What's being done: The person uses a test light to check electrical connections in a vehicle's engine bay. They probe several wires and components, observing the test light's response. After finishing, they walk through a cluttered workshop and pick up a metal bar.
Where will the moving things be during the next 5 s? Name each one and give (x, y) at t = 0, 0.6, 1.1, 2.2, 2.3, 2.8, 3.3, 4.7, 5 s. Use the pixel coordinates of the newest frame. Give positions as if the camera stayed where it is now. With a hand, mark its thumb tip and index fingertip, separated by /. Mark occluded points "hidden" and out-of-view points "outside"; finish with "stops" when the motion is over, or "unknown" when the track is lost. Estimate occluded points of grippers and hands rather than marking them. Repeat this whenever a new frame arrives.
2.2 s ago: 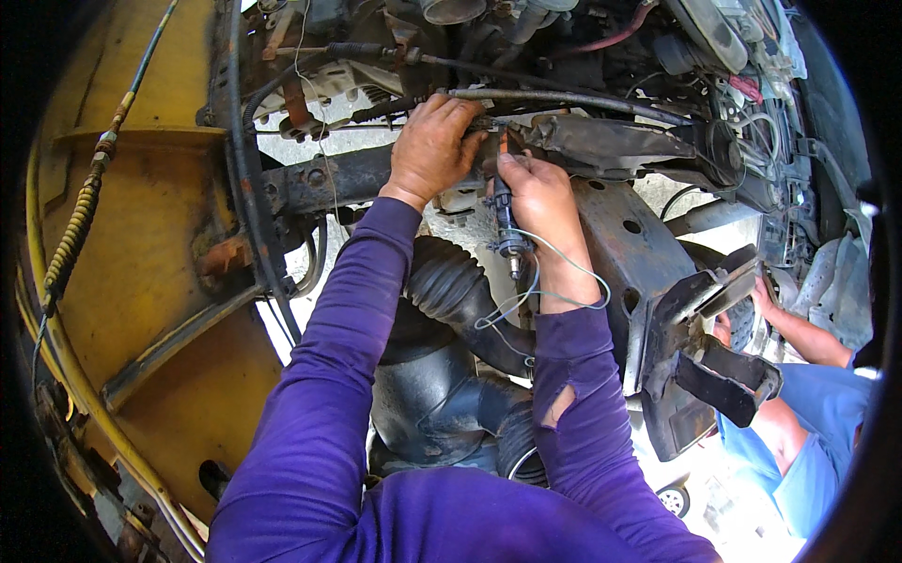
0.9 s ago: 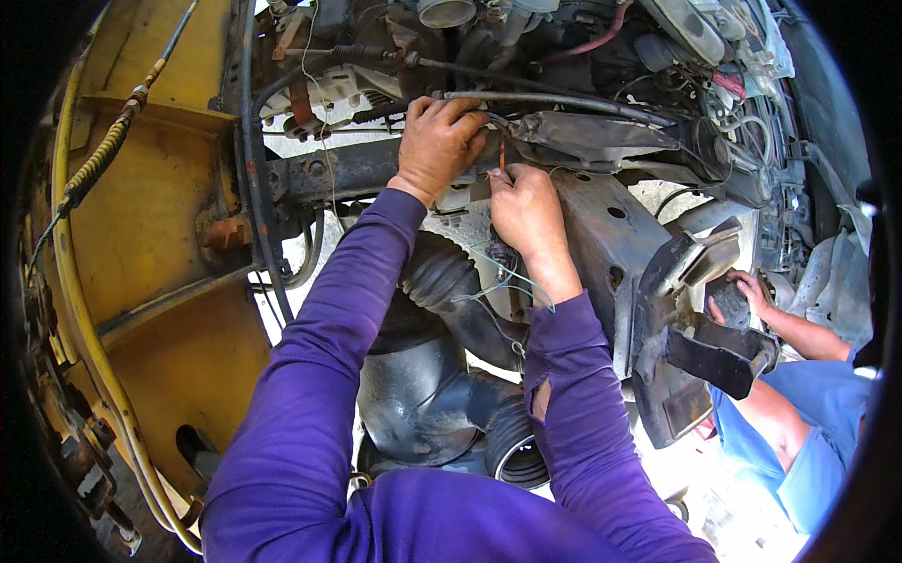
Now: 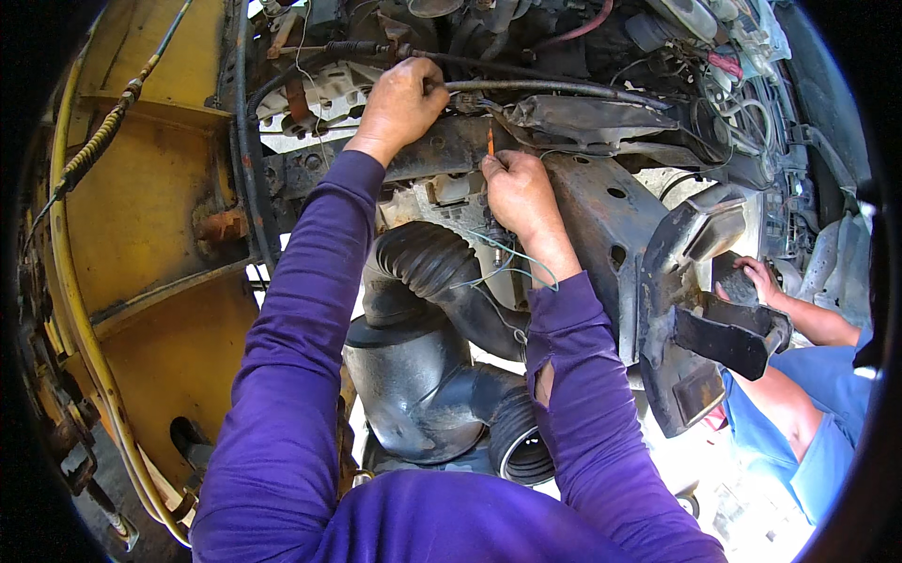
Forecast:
dark wiring connector: (464, 103) (475, 104) (475, 107) (474, 98) (471, 98) (473, 98) (471, 101) (474, 110) (486, 107)
left hand: (445, 94)/(440, 71) (479, 98)/(477, 93) (478, 97)/(471, 94) (478, 101)/(467, 93) (476, 101)/(468, 92) (472, 106)/(471, 94) (472, 105)/(465, 87) (472, 119)/(477, 98) (477, 116)/(484, 99)
right hand: (486, 157)/(488, 171) (482, 158)/(470, 169) (481, 155)/(467, 162) (485, 134)/(470, 145) (483, 135)/(468, 144) (485, 134)/(466, 137) (486, 138)/(467, 147) (495, 152)/(484, 169) (495, 158)/(493, 171)

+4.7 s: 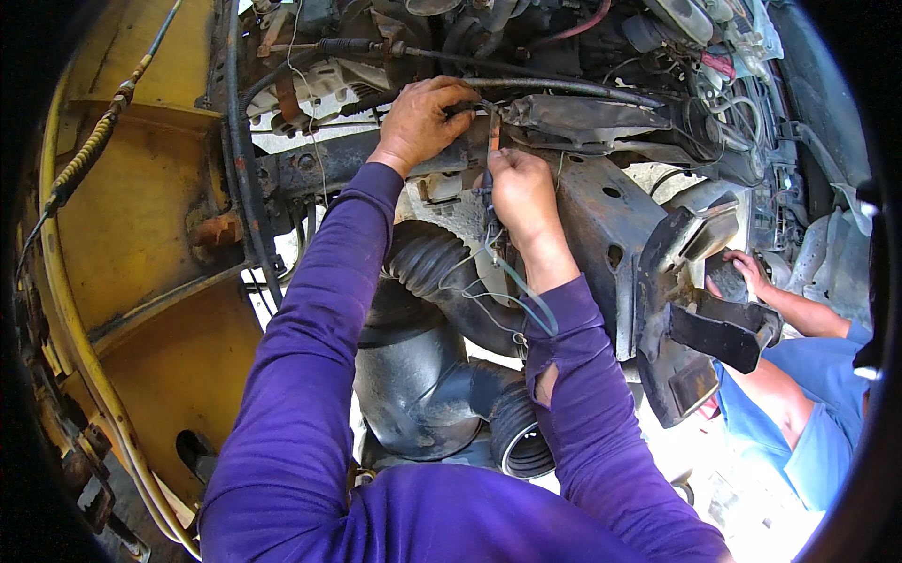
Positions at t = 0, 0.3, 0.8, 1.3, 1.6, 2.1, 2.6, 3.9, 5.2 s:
test light with orange probe and green wire: (490, 175) (493, 174) (491, 171) (488, 169) (482, 167) (488, 172) (485, 170) (469, 178) (462, 178)
left hand: (468, 116)/(472, 96) (472, 114)/(480, 97) (477, 110)/(471, 94) (476, 104)/(472, 98) (475, 105)/(473, 101) (481, 100)/(477, 93) (478, 106)/(476, 98) (492, 124)/(472, 110) (488, 126)/(473, 107)
right hand: (491, 150)/(480, 166) (491, 155)/(488, 169) (490, 153)/(490, 164) (483, 150)/(484, 161) (478, 146)/(480, 157) (485, 147)/(490, 157) (478, 145)/(483, 153) (471, 153)/(474, 161) (465, 156)/(465, 158)

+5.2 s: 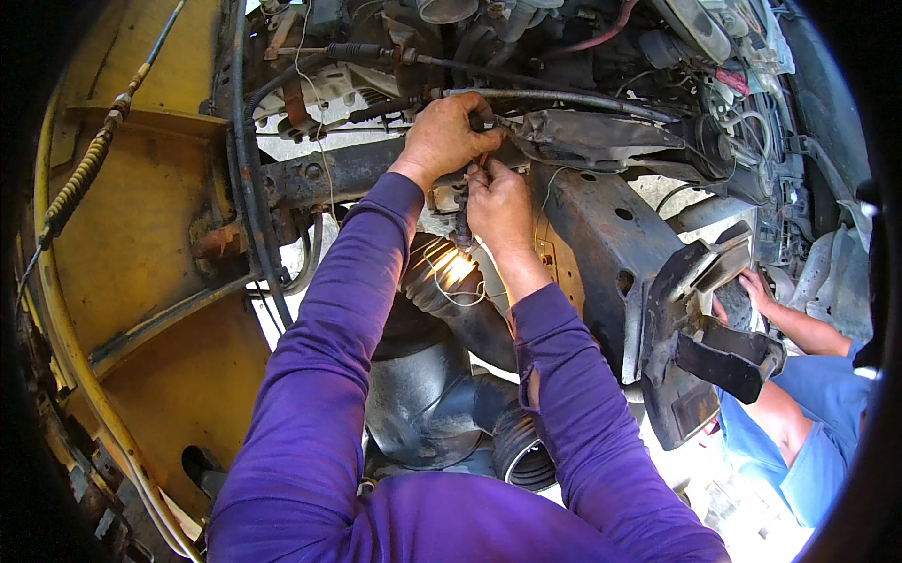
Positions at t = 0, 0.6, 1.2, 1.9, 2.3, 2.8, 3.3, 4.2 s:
right hand: (474, 170)/(474, 172) (472, 168)/(474, 169) (478, 167)/(483, 164) (478, 170)/(489, 161) (477, 167)/(488, 156) (477, 166)/(490, 152) (475, 167)/(490, 154) (512, 169)/(516, 165)

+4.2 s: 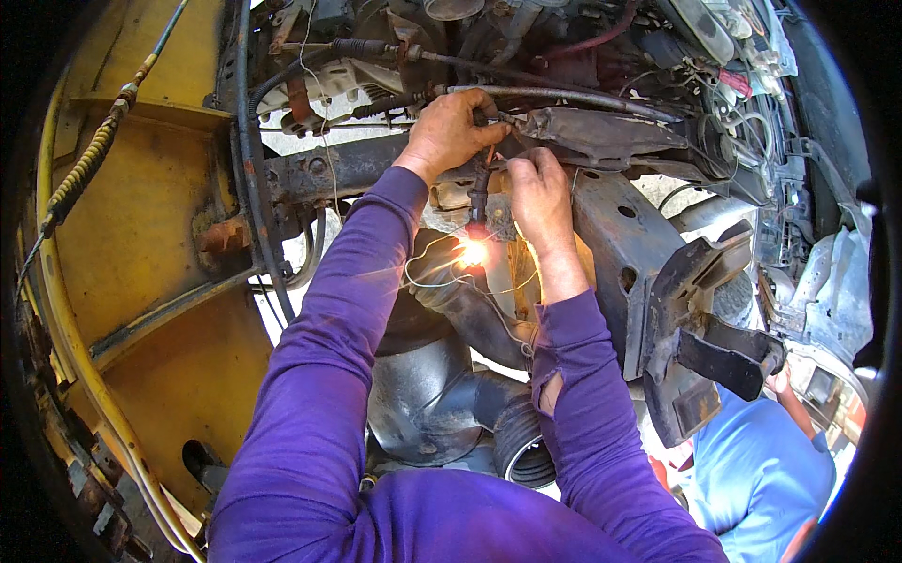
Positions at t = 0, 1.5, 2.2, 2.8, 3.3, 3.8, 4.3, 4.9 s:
right hand: (516, 166)/(520, 162) (518, 126)/(520, 132) (524, 127)/(527, 130) (476, 175)/(482, 174) (527, 146)/(530, 142) (520, 134)/(523, 135) stops

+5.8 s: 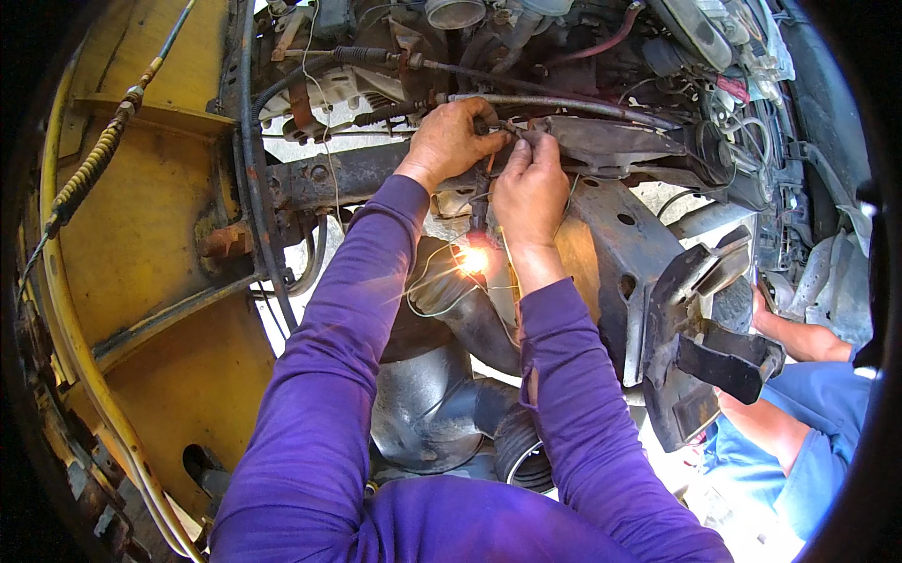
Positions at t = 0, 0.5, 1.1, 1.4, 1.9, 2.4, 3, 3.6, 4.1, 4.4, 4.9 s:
test light with orange probe and green wire: (482, 189) (482, 194) (565, 258) (674, 317) (652, 266) (619, 262) (607, 239) (577, 229) (581, 226) (557, 291) (517, 363)
dark wiring connector: (489, 127) (489, 126) (477, 122) (467, 119) (467, 119) (479, 113) (464, 115) (471, 119) stops
left hand: (504, 140)/(488, 123) (503, 143)/(485, 125) (478, 138)/(479, 100) (472, 138)/(450, 103) (455, 148)/(428, 110) (477, 122)/(468, 105) (467, 93)/(468, 96) (373, 204)/(370, 195) (410, 353)/(377, 336) (414, 365)/(384, 347) (411, 373)/(382, 356)
right hand: (524, 143)/(525, 142) (473, 177)/(478, 179) (538, 255)/(545, 251) (658, 319)/(669, 298) (632, 271)/(657, 262) (596, 282)/(626, 268) (598, 240)/(632, 244) (557, 224)/(595, 213) (559, 229)/(585, 207) (536, 297)/(564, 281) (523, 364)/(546, 343)

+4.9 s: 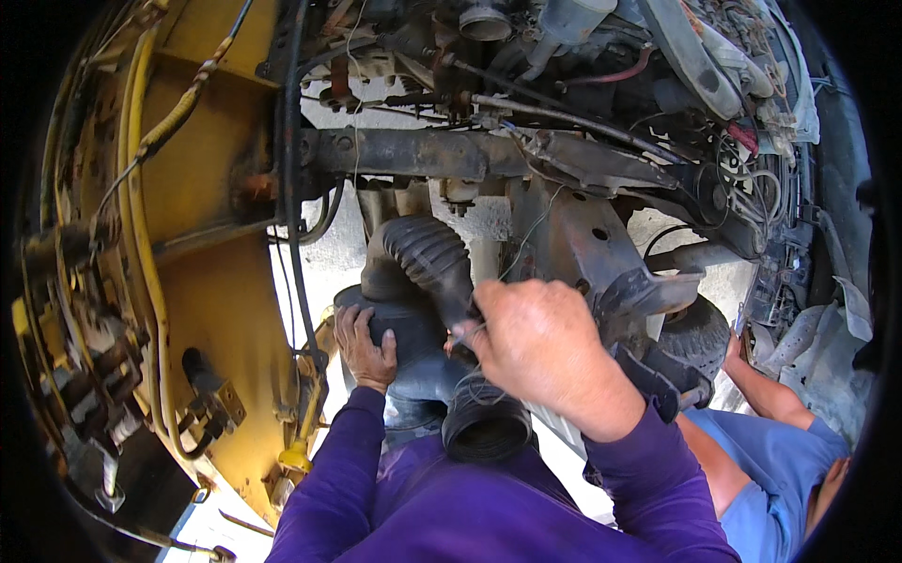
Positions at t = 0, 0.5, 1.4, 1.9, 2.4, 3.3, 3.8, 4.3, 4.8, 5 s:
test light with orange probe and green wire: (472, 331) (465, 332) (473, 332) (471, 347) (466, 358) (472, 351) (470, 350) (476, 353) (477, 351) (469, 341)
left hand: (389, 332)/(368, 311) (390, 331)/(367, 311) (392, 333)/(369, 311) (435, 152)/(425, 128) (490, 134)/(495, 123) (500, 108)/(489, 124) (501, 109)/(484, 126) (500, 117)/(502, 130) (490, 127)/(508, 122) (484, 95)/(506, 91)
right hand: (477, 333)/(500, 320) (461, 351)/(492, 336) (471, 346)/(502, 335) (470, 358)/(496, 352) (469, 359)/(490, 357) (481, 354)/(499, 352) (481, 352)/(496, 349) (477, 350)/(497, 347) (474, 347)/(495, 345) (470, 347)/(491, 345)

